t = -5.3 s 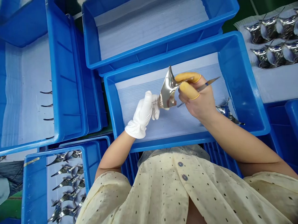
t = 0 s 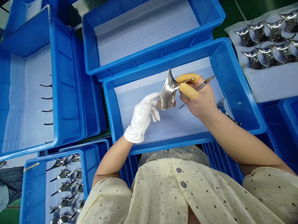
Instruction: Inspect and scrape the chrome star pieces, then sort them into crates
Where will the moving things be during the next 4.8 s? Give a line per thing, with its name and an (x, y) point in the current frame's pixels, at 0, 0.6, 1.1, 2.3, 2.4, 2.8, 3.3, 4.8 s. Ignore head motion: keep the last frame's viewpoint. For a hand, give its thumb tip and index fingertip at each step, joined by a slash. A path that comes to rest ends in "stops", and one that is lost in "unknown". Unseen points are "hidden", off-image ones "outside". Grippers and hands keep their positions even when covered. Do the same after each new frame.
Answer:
chrome star piece: (168, 92) (173, 90) (173, 92) (108, 53) hidden hidden hidden (103, 61)
chrome star piece: (223, 111) (223, 111) (223, 111) (223, 111) (223, 111) (223, 111) (220, 107) (161, 101)
thin metal scraper: (199, 88) (205, 90) (204, 89) (222, 96) (240, 92) (277, 98) (244, 112) (185, 96)
left hand: (147, 98)/(161, 95) (165, 104)/(164, 93) (163, 102)/(163, 95) (109, 49)/(91, 52) unknown
right hand: (177, 86)/(175, 84) (178, 81)/(178, 81) (178, 83)/(177, 83) (194, 93)/(192, 90) (209, 87)/(207, 83) (245, 94)/(239, 90) (222, 107)/(219, 105) (163, 98)/(164, 95)

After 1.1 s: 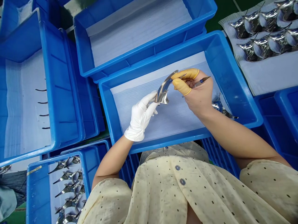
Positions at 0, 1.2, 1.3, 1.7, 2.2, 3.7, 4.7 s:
chrome star piece: (164, 90) (99, 53) hidden hidden hidden (92, 62) (92, 62)
chrome star piece: (219, 107) (219, 107) (219, 107) (219, 107) (218, 102) (155, 99) (157, 92)
thin metal scraper: (197, 85) (214, 91) (232, 85) (272, 89) (241, 106) (178, 93) (187, 88)
left hand: (158, 100)/(158, 93) (100, 49)/(83, 54) unknown
right hand: (170, 80)/(171, 79) (187, 89)/(185, 86) (202, 82)/(200, 78) (240, 88)/(234, 84) (218, 102)/(216, 100) (156, 95)/(158, 92) (161, 86)/(164, 83)

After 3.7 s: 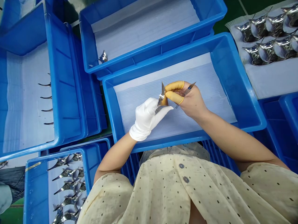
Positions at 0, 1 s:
chrome star piece: (162, 98) (166, 92)
thin metal scraper: (186, 93) (197, 88)
left hand: (172, 108)/(163, 106) (147, 95)/(160, 90)
right hand: (164, 95)/(165, 92) (172, 85)/(172, 82)

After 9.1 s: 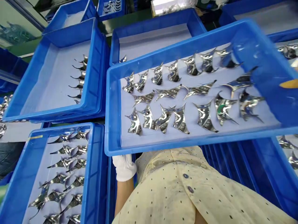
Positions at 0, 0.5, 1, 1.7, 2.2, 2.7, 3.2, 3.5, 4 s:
thin metal scraper: hidden hidden hidden (155, 82) (157, 74) (160, 66) (163, 58) (161, 61) (164, 50)
blue crate of chrome pieces: (196, 95) (185, 95) stops
chrome star piece: (129, 83) (129, 83) (132, 83) (129, 54) (142, 58) (143, 74) (144, 70) (138, 65) (140, 58)

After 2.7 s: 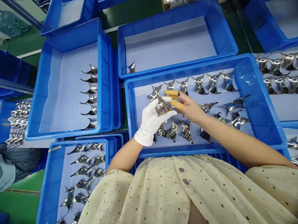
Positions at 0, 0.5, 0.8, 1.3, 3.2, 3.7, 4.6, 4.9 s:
thin metal scraper: (182, 102) (186, 93) (184, 98) (188, 87) (200, 81) hidden hidden hidden
chrome star piece: (162, 106) (164, 105) (158, 101) (160, 94) (68, 58) (91, 61) stops
chrome star piece: (155, 93) (155, 93) (155, 93) (155, 93) (155, 93) (155, 93) (164, 72) (167, 95)
left hand: (178, 111)/(170, 101) (176, 109)/(169, 106) (155, 98)/(159, 104) (147, 97)/(158, 105) (56, 45)/(56, 50) (93, 48)/(85, 56) (127, 64)/(137, 78) (175, 108)/(174, 96)
right hand: (167, 104)/(163, 97) (168, 101)/(167, 101) (163, 108)/(166, 105) (165, 90)/(164, 86) (180, 86)/(179, 91) unknown

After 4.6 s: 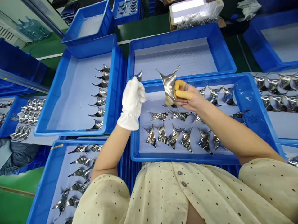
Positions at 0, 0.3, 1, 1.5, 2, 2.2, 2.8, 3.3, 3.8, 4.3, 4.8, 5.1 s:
thin metal scraper: hidden hidden (185, 97) (187, 97) (190, 95) (190, 95) (174, 97) (173, 103) stops
chrome star piece: (169, 84) (169, 104) (164, 106) (165, 108) (164, 102) (163, 102) (160, 107) (162, 109) (162, 108) (162, 107) (161, 106) (160, 105)
left hand: (139, 76)/(144, 88) (178, 117)/(176, 106) (176, 114)/(168, 101) (174, 115)/(169, 98) (169, 108)/(167, 99) (167, 105)/(165, 103) (161, 103)/(165, 105) (162, 102)/(164, 107) (162, 102)/(165, 107) (160, 102)/(165, 107) (159, 101)/(163, 108) (160, 99)/(162, 107)
right hand: (171, 93)/(174, 91) (177, 108)/(174, 106) (168, 102)/(164, 99) (168, 102)/(165, 102) (170, 100)/(167, 98) (170, 102)/(167, 97) (173, 98)/(163, 94) (170, 101)/(170, 104) (167, 109)/(170, 108) stops

